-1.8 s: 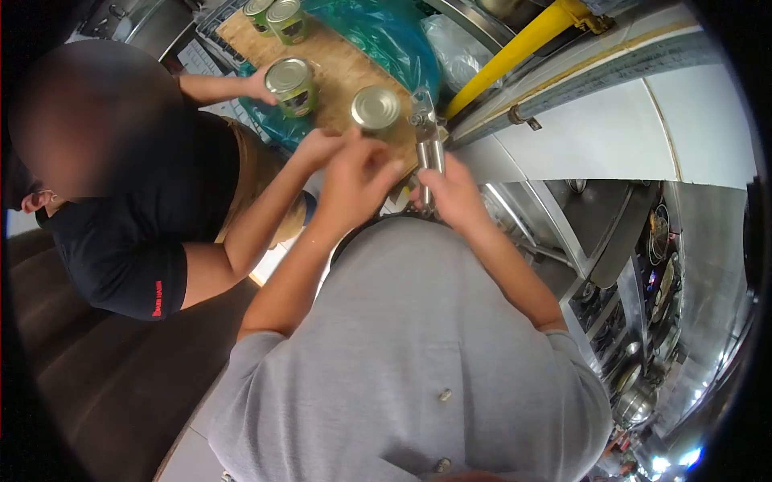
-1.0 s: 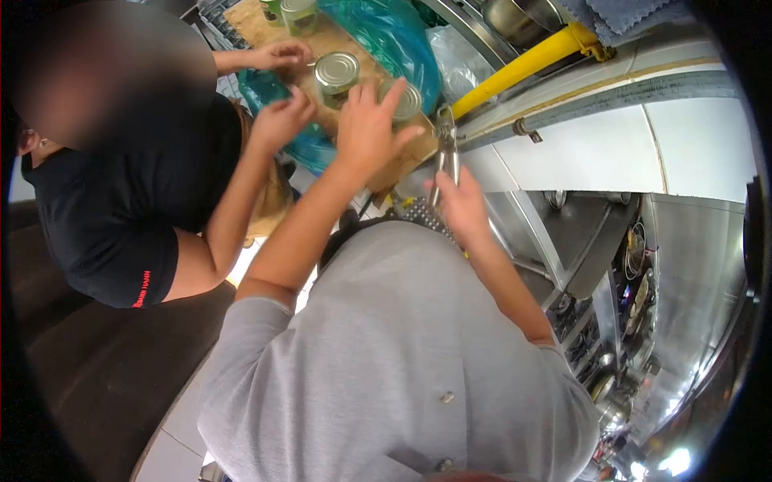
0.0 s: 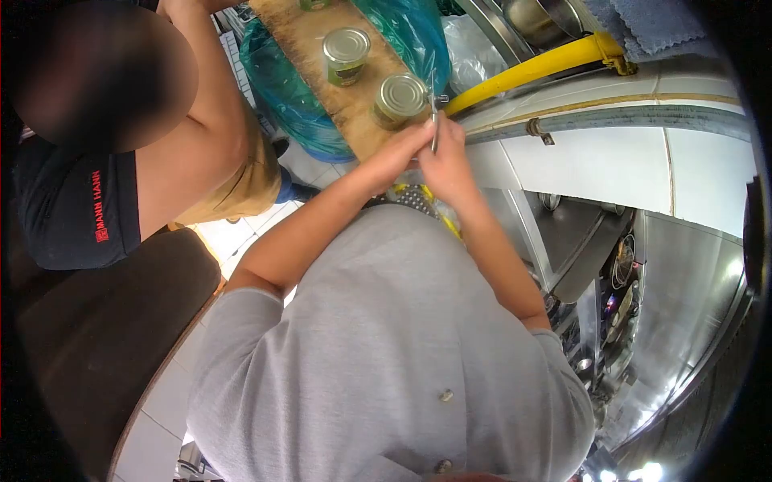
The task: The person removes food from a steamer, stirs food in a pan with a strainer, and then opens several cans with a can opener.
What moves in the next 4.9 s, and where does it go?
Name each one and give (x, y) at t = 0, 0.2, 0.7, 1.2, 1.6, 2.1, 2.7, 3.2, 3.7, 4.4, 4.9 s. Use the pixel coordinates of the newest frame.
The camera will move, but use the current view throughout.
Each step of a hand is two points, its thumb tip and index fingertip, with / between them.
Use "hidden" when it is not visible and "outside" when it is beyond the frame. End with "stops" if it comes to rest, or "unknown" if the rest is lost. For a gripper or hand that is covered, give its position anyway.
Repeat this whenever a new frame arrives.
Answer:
steel can opener: (434, 118) (430, 120) (425, 126) (423, 127) (421, 128) (421, 127) (420, 128) (414, 130) (414, 135) (408, 134) (406, 134)
left hand: (426, 121)/(444, 133) (433, 129)/(439, 140) (422, 136)/(414, 157) (424, 143)/(408, 153) (428, 149)/(414, 146) (430, 140)/(410, 153) (430, 142)/(403, 166) (431, 144)/(406, 155) (422, 146)/(397, 157) (426, 144)/(398, 161) (421, 147)/(394, 163)
right hand: (422, 140)/(437, 107) (421, 161)/(431, 120) (434, 125)/(442, 118) (434, 125)/(442, 119) (435, 124)/(439, 117) (436, 124)/(442, 118) (438, 125)/(442, 122) (433, 116)/(423, 129) (435, 114)/(421, 133) (432, 122)/(415, 143) (432, 125)/(426, 136)

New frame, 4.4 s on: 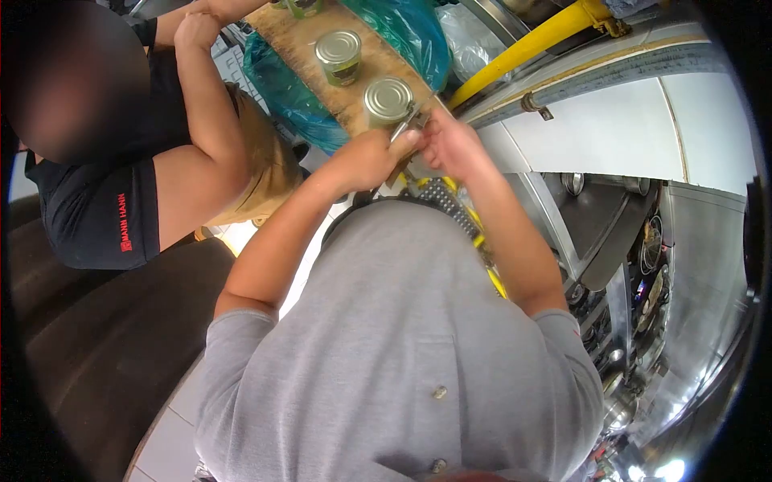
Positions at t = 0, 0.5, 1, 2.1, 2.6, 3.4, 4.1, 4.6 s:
left hand: (420, 131)/(399, 152) (417, 135)/(395, 154) (414, 141)/(392, 154) (413, 137)/(386, 169) (412, 137)/(390, 165) (412, 133)/(391, 149) (410, 133)/(388, 155) (410, 137)/(389, 148)
right hand: (431, 111)/(417, 134) (430, 113)/(428, 125) (427, 113)/(431, 124) (432, 110)/(421, 126) (424, 115)/(430, 121) (421, 123)/(434, 109) (421, 108)/(413, 125) (426, 107)/(420, 123)

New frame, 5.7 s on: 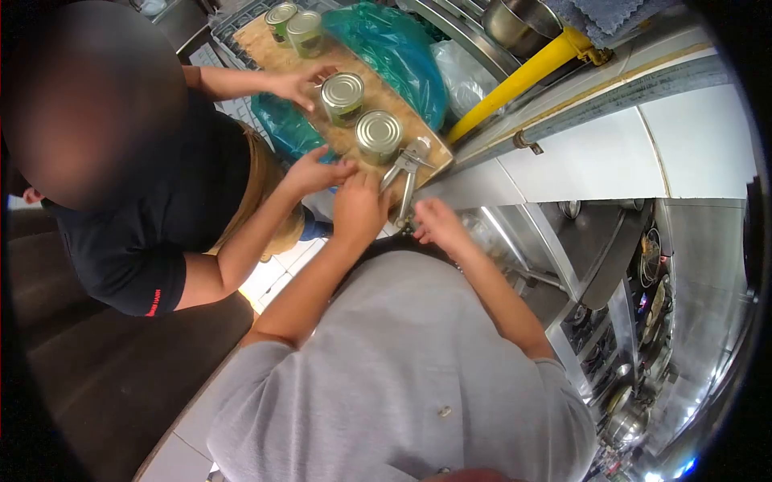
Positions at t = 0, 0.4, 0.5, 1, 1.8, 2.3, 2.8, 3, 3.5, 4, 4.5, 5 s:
wire mesh strainer with metal handle: hidden hidden hidden hidden (658, 352) (666, 348) (668, 347) (674, 351) (673, 351) (667, 335) (670, 341) (661, 336)
left hand: (389, 193)/(376, 185) (416, 255)/(407, 255) (432, 262)/(421, 262) (525, 344)/(520, 334) (552, 387)/(553, 379) (585, 397)/(583, 388) (533, 387)/(527, 390) (527, 408)/(520, 411) (526, 393)/(522, 393) (540, 393)/(532, 390) (522, 398)/(517, 398) (535, 391)/(528, 390)
right hand: (419, 203)/(416, 209) (422, 244)/(422, 248) (434, 257)/(433, 260) (526, 346)/(517, 347) (581, 394)/(573, 389) (642, 364)/(636, 359) (652, 360)/(650, 359) (657, 368)/(655, 365) (654, 370)/(653, 370) (660, 361)/(660, 359) (661, 366)/(661, 365) (651, 360)/(648, 361)

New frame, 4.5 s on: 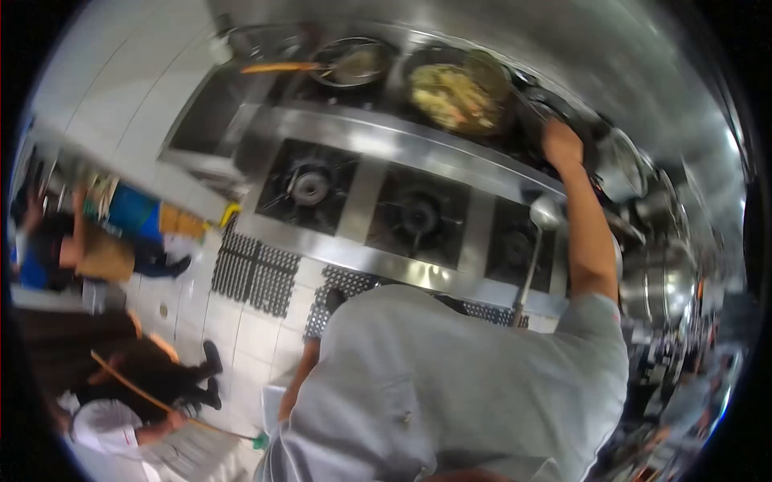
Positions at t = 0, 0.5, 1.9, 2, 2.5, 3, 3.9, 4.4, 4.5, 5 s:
wire mesh strainer with metal handle: (487, 75) (483, 96) (464, 99) (467, 100) (492, 98) (498, 74) hidden hidden hidden hidden
left hand: (326, 337)/(326, 342) (324, 320)/(321, 323) (323, 327)/(323, 333) (321, 327)/(323, 332) (323, 324)/(323, 326) (322, 324)/(320, 326) (314, 342)/(312, 354) (406, 434)/(417, 424) (422, 433)/(431, 422) outside
right hand: (551, 129)/(553, 130) (531, 148)/(532, 154) (492, 154)/(483, 157) (499, 154)/(492, 158) (533, 142)/(531, 149) (528, 138)/(524, 140) (339, 316)/(342, 306) (359, 370)/(353, 362) (360, 386)/(354, 378) (390, 456)/(383, 448)

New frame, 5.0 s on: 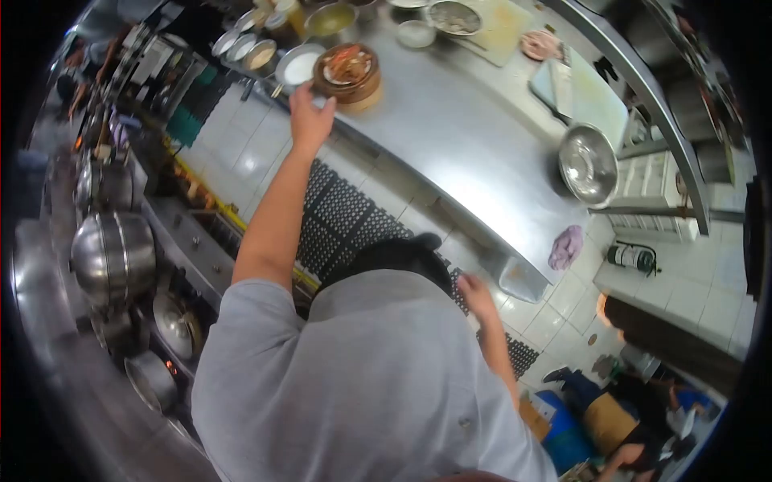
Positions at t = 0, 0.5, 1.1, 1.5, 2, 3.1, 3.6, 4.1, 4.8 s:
dark bamboo steamer basket with meat and red peppers: (346, 70) (345, 70) (341, 26) (195, 47) (90, 161) (116, 243) (120, 254) stops
light bamboo steamer basket with orange food: (361, 96) (361, 96) (361, 96) (361, 96) (361, 96) (361, 96) (361, 96) (361, 96) (264, 20)
domed steel steamer lid: (99, 255) (99, 255) (99, 255) (97, 254) (91, 273) (93, 316) (93, 280) (96, 271) (101, 258)
left hand: (332, 100)/(313, 85) (220, 141)/(218, 132) (67, 220)/(69, 224) (64, 254)/(63, 265) (55, 280)/(57, 283) (57, 313)/(62, 313) (59, 281)/(61, 285) unknown
right hand: (459, 278)/(461, 277) (329, 79)/(334, 88) (320, 17)/(333, 25) (179, 31)/(183, 27) (77, 149)/(79, 150) (92, 232)/(94, 229) (75, 161)/(77, 160) unknown

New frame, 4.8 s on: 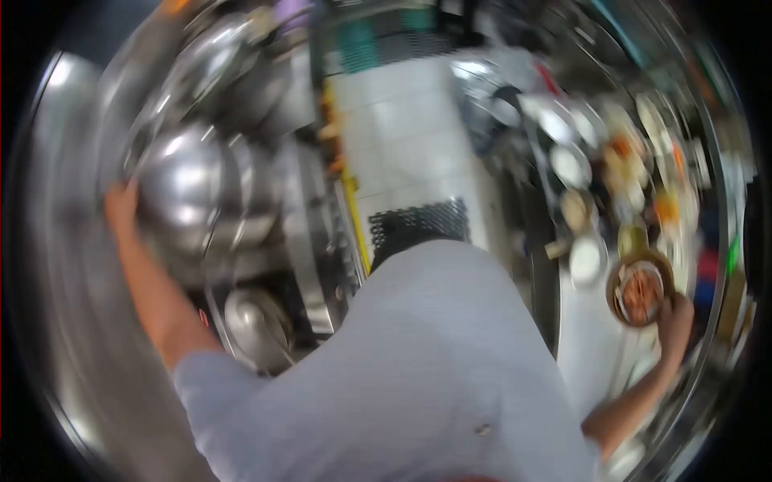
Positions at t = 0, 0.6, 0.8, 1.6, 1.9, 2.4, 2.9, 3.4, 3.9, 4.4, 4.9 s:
light bamboo steamer basket with orange food: (639, 289) (189, 180) (196, 197) hidden hidden hidden hidden hidden hidden hidden hidden
domed steel steamer lid: (181, 187) (139, 242) (136, 246) (177, 195) hidden hidden hidden hidden hidden hidden hidden
left hand: (132, 179)/(125, 186) (85, 244)/(91, 242) (84, 246)/(88, 243) (133, 188)/(125, 185) (295, 111)/(286, 110) (513, 315)/(510, 303) (511, 369)/(513, 362) (494, 432)/(496, 428) outside/(487, 478) outside outside
right hand: (667, 298)/(668, 300) (171, 157)/(184, 148) (177, 177)/(189, 169) (466, 233)/(477, 221) (493, 301)/(487, 306) (473, 361)/(468, 360) (438, 420)/(431, 417) (438, 452)/(434, 449) outside/(435, 480) outside outside

